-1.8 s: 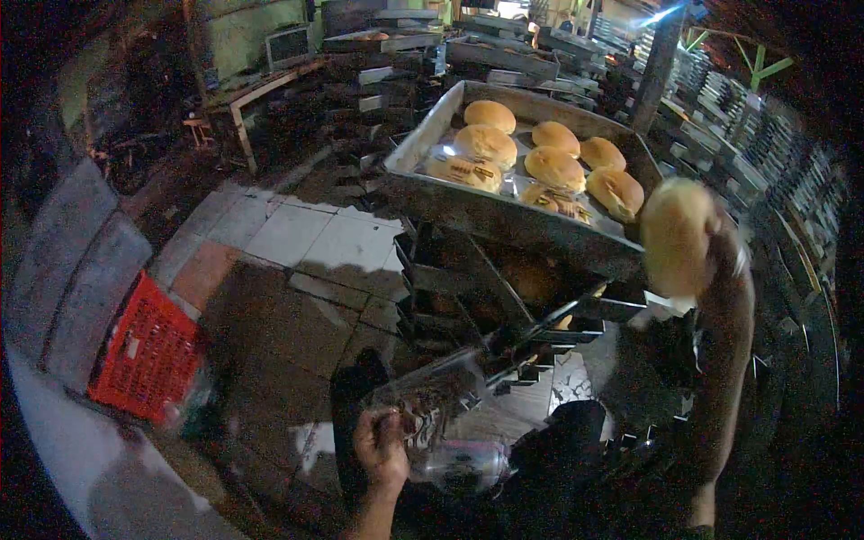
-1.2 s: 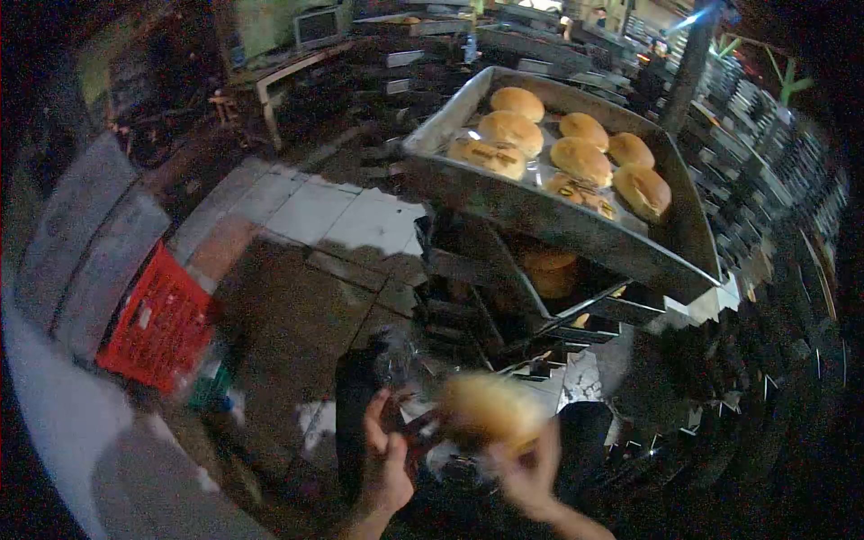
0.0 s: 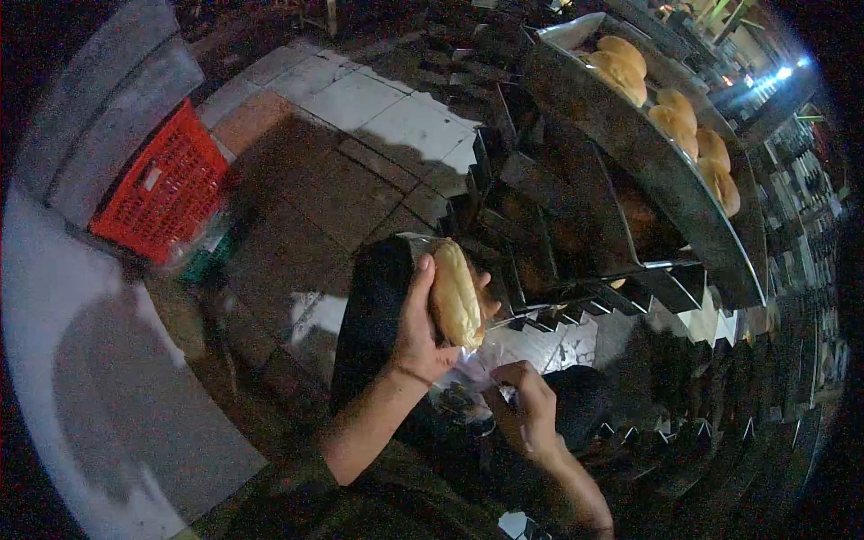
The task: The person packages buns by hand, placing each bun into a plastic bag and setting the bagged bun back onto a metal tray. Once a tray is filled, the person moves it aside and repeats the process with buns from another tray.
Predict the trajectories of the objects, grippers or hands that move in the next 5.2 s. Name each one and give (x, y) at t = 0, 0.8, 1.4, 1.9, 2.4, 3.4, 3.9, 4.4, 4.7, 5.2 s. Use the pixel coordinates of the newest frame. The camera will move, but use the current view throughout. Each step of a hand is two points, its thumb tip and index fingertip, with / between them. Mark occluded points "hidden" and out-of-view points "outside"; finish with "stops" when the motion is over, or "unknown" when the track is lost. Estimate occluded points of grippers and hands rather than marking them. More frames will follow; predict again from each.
golden round bun: (456, 294) (406, 386) (413, 413) (397, 372) (798, 203) (723, 222) stops
clear printed plastic bag: (456, 305) (410, 374) (413, 409) (400, 373) (798, 196) (725, 221) stops
clear printed plastic bag: hidden hidden hidden hidden hidden (464, 384) (503, 366) (506, 352) (546, 289) (498, 228)
left hand: (418, 256)/(460, 251) (374, 346)/(372, 353) (390, 380)/(379, 375) (356, 377)/(356, 380) (348, 343)/(365, 342) (455, 347)/(460, 352) (462, 344)/(467, 323) (420, 295)/(433, 294) (455, 252)/(475, 255) (447, 252)/(465, 257)
right hand: (489, 386)/(501, 375) (441, 364)/(437, 356) (452, 387)/(460, 394) (438, 390)/(442, 386) unknown

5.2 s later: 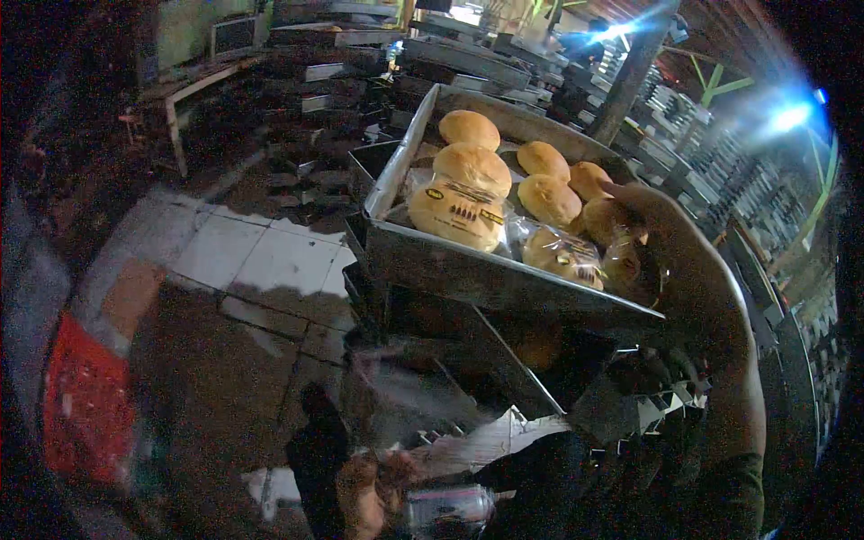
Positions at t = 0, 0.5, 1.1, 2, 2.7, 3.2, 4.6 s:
golden round bun: (610, 220) (715, 239) (530, 523) (488, 513) (433, 512) (375, 480) (383, 534)
clear printed plastic bag: (405, 412) (429, 424) (419, 539) (384, 479) (411, 496) (378, 478) (379, 525)
left hand: (369, 461)/(387, 452) (412, 506)/(429, 484) (414, 538)/(416, 524) outside outside/(433, 494) (347, 517)/(359, 477) outside
right hand: (597, 189)/(613, 205) (752, 218)/(733, 202) (569, 524)/(543, 501) outside/(522, 512) outside (470, 522)/(464, 517) (434, 537)/(415, 533)

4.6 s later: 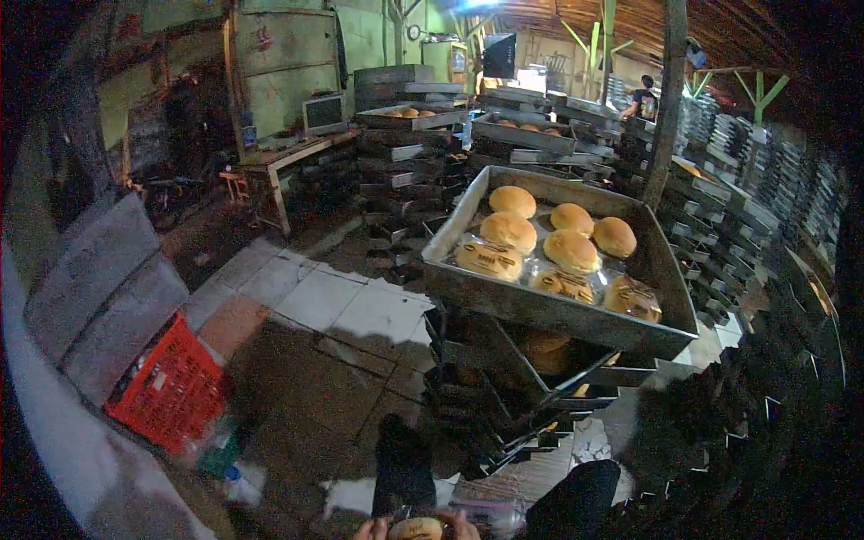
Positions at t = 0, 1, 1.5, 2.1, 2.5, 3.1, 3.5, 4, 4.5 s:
golden round bun: (417, 529) (407, 496) (611, 380) (629, 265) stops
clear printed plastic bag: (417, 525) (409, 496) (611, 377) (629, 264) stops
clear printed plastic bag: hidden hidden hidden hidden (479, 512) (487, 522) (495, 495) (459, 454) (460, 454)
left hand: (395, 521)/(397, 514) (370, 505)/(376, 508) (328, 509)/(346, 500) (423, 480)/(424, 478) (466, 500)/(459, 493) (474, 524)/(474, 498) (463, 494)/(459, 489) (444, 484)/(455, 486) (435, 481)/(449, 484)
right hand: (453, 515)/(440, 516) (449, 501)/(449, 495) (612, 420)/(651, 355) (488, 524)/(483, 511) (495, 510)/(498, 501) (503, 497)/(497, 485) (536, 466)/(539, 463) (567, 217)/(567, 214) (568, 207)/(581, 227)

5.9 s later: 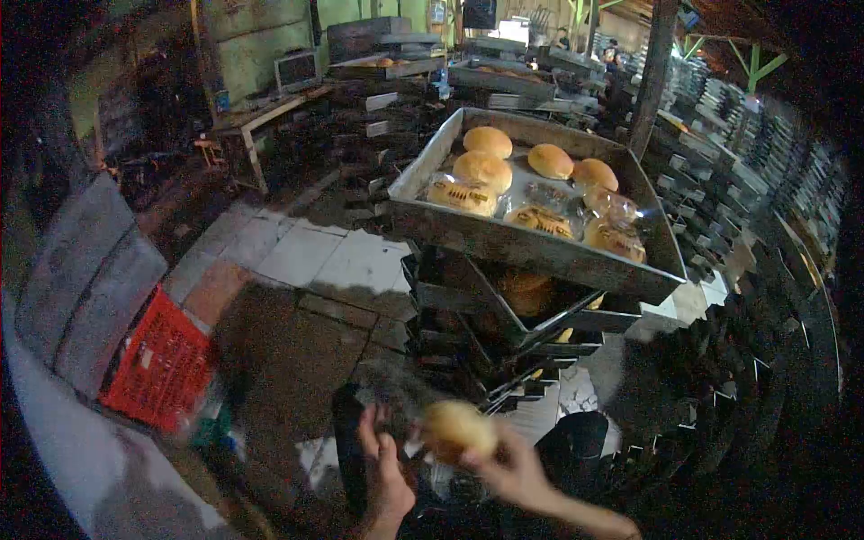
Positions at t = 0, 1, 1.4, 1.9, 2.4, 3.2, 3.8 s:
golden round bun: (458, 431) (409, 419) (425, 429) (415, 450) (399, 468) (412, 482) (450, 467)
clear printed plastic bag: (398, 412) (420, 430) (432, 441) (415, 442) (399, 465) (412, 479) (451, 466)
left hand: (368, 424)/(360, 401) (367, 404)/(407, 391) (382, 404)/(411, 395) (371, 451)/(378, 443) (379, 459)/(380, 460) (374, 510)/(379, 493) (427, 445)/(451, 442)
right hand: (462, 462)/(476, 419) (463, 462)/(470, 458) (464, 491)/(468, 472) (440, 441)/(446, 424) (432, 451)/(433, 461) (428, 509)/(429, 491) (466, 476)/(467, 446)

